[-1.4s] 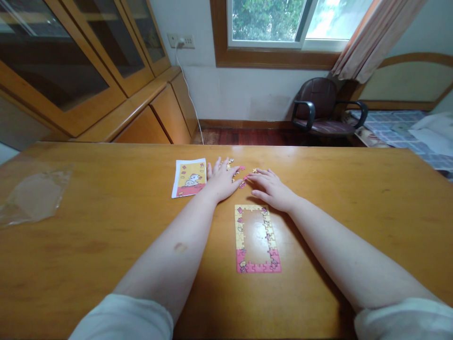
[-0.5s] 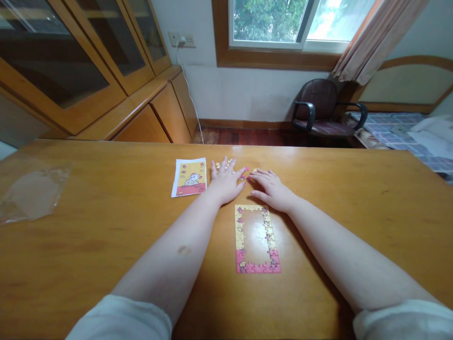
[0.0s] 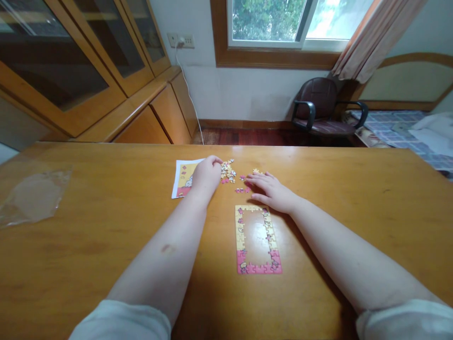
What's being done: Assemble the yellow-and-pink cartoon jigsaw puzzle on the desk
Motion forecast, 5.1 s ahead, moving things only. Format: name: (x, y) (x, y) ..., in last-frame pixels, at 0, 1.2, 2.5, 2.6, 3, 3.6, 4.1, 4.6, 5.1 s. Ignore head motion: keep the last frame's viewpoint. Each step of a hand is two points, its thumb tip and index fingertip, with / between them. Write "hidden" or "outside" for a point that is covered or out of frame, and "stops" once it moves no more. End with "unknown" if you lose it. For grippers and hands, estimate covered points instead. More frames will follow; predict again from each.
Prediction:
left hand: (217, 166)/(223, 165) (231, 176)/(231, 166) (245, 183)/(253, 180) (244, 180)/(249, 179) (247, 183)/(251, 175) (234, 173)/(239, 168) (224, 174)/(234, 174) (229, 176)/(238, 179) (227, 175)/(234, 178)
right hand: (250, 196)/(244, 181) (248, 196)/(245, 179) (251, 188)/(251, 168) (251, 188)/(251, 168) (251, 189)/(250, 169) (249, 190)/(249, 170) (256, 184)/(252, 175) (258, 181)/(254, 175) (262, 177)/(257, 178)

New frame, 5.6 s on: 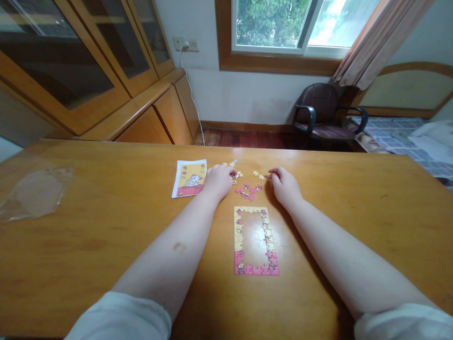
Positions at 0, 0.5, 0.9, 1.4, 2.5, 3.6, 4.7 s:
left hand: (228, 176)/(236, 174) (227, 175)/(233, 176) (226, 177)/(222, 167) (235, 178)/(227, 161) (238, 178)/(232, 162) (280, 231)/(289, 223) (279, 303)/(281, 284)
right hand: (274, 175)/(267, 174) (269, 176)/(264, 174) (268, 177)/(264, 175) (263, 181)/(259, 175) (255, 186)/(253, 174) unknown

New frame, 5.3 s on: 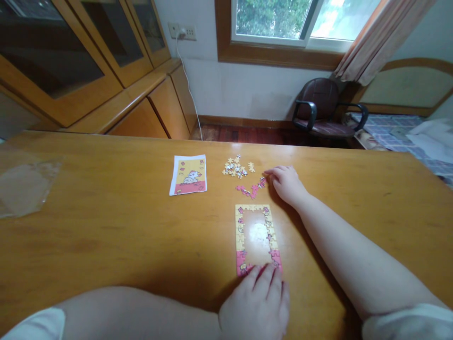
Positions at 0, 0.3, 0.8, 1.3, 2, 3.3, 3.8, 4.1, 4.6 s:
partly assembled yellow-and-pink puzzle: (257, 238) (257, 238) (258, 236) (257, 229) stops
pink patterned puzzle piece: (266, 177) (265, 177) (266, 179) (269, 177) (277, 182) (255, 229) (249, 238) stops
left hand: (283, 313)/(283, 282) (278, 320)/(283, 296) (278, 322)/(285, 297) (287, 339)/(285, 285) (287, 334)/(284, 282) stops
right hand: (271, 176)/(263, 176) (266, 179)/(259, 178) (266, 180)/(263, 180) (270, 177)/(266, 176) (278, 186)/(274, 184) (261, 227)/(252, 224) (253, 241)/(251, 232) (252, 240)/(251, 231) (252, 237)/(250, 232)

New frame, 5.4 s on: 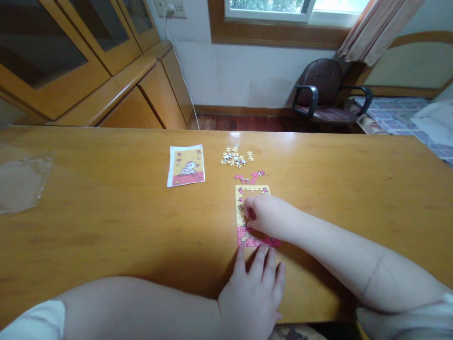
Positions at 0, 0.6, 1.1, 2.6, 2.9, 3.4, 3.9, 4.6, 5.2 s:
pink patterned puzzle piece: (260, 173) (260, 173) (260, 173) (264, 185) (263, 222) (265, 231) stops
left hand: (285, 313)/(283, 265) (285, 313)/(282, 265) (286, 312)/(283, 266) (287, 300)/(285, 262) (286, 298)/(284, 263) (286, 298)/(284, 263) (286, 298)/(284, 262) (284, 292)/(281, 250) (285, 293)/(282, 251)
right hand: (253, 223)/(250, 220) (254, 225)/(252, 220) (250, 208)/(255, 208) (266, 187)/(266, 188) (268, 221)/(264, 223) (267, 229)/(263, 230) (267, 227)/(262, 228) (269, 226)/(263, 227) (272, 223)/(266, 222)

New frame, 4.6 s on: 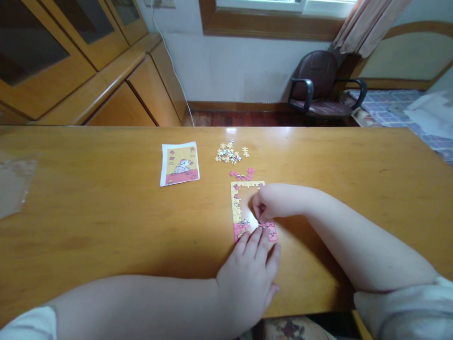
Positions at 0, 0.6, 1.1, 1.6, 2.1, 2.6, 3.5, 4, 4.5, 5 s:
pink puzzle piece with white marking: (241, 177) (241, 177) (241, 177) (241, 177) (241, 177) (241, 176) (250, 171) (251, 170) stops
left hand: (281, 286)/(278, 245) (282, 286)/(279, 246) (282, 286)/(278, 245) (283, 286)/(277, 244) (282, 284)/(277, 242) (293, 297)/(292, 260) (294, 299)/(294, 266) (294, 299)/(295, 267) (292, 298)/(295, 268) (293, 298)/(294, 271)
right hand: (265, 221)/(260, 223) (268, 219)/(263, 218) (268, 219)/(263, 218) (268, 221)/(264, 218) (266, 220)/(263, 218) (248, 176)/(244, 175) (249, 172)/(250, 170) (251, 170)/(254, 172) (254, 171)/(257, 172) (256, 172)/(257, 173)

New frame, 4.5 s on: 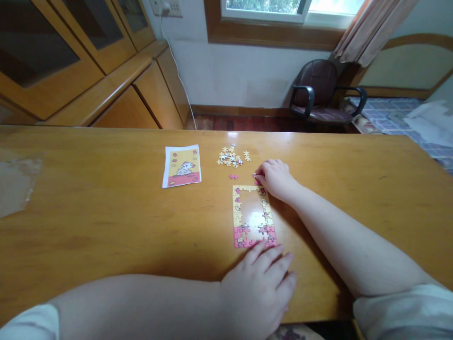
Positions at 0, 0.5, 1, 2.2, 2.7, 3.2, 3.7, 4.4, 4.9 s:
pink puzzle piece with white marking: (255, 176) (255, 176) (252, 192) (251, 227) (251, 228) stops
left hand: (292, 305)/(295, 275) (293, 305)/(295, 277) (286, 295)/(285, 269) (285, 294)/(282, 251) stops
right hand: (256, 175)/(258, 176) (257, 177)/(258, 177) (256, 193)/(254, 195) (259, 228)/(255, 224) (260, 227)/(256, 223) (265, 226)/(260, 221) (265, 227)/(260, 222) (262, 229)/(259, 222) (256, 228)/(256, 223)

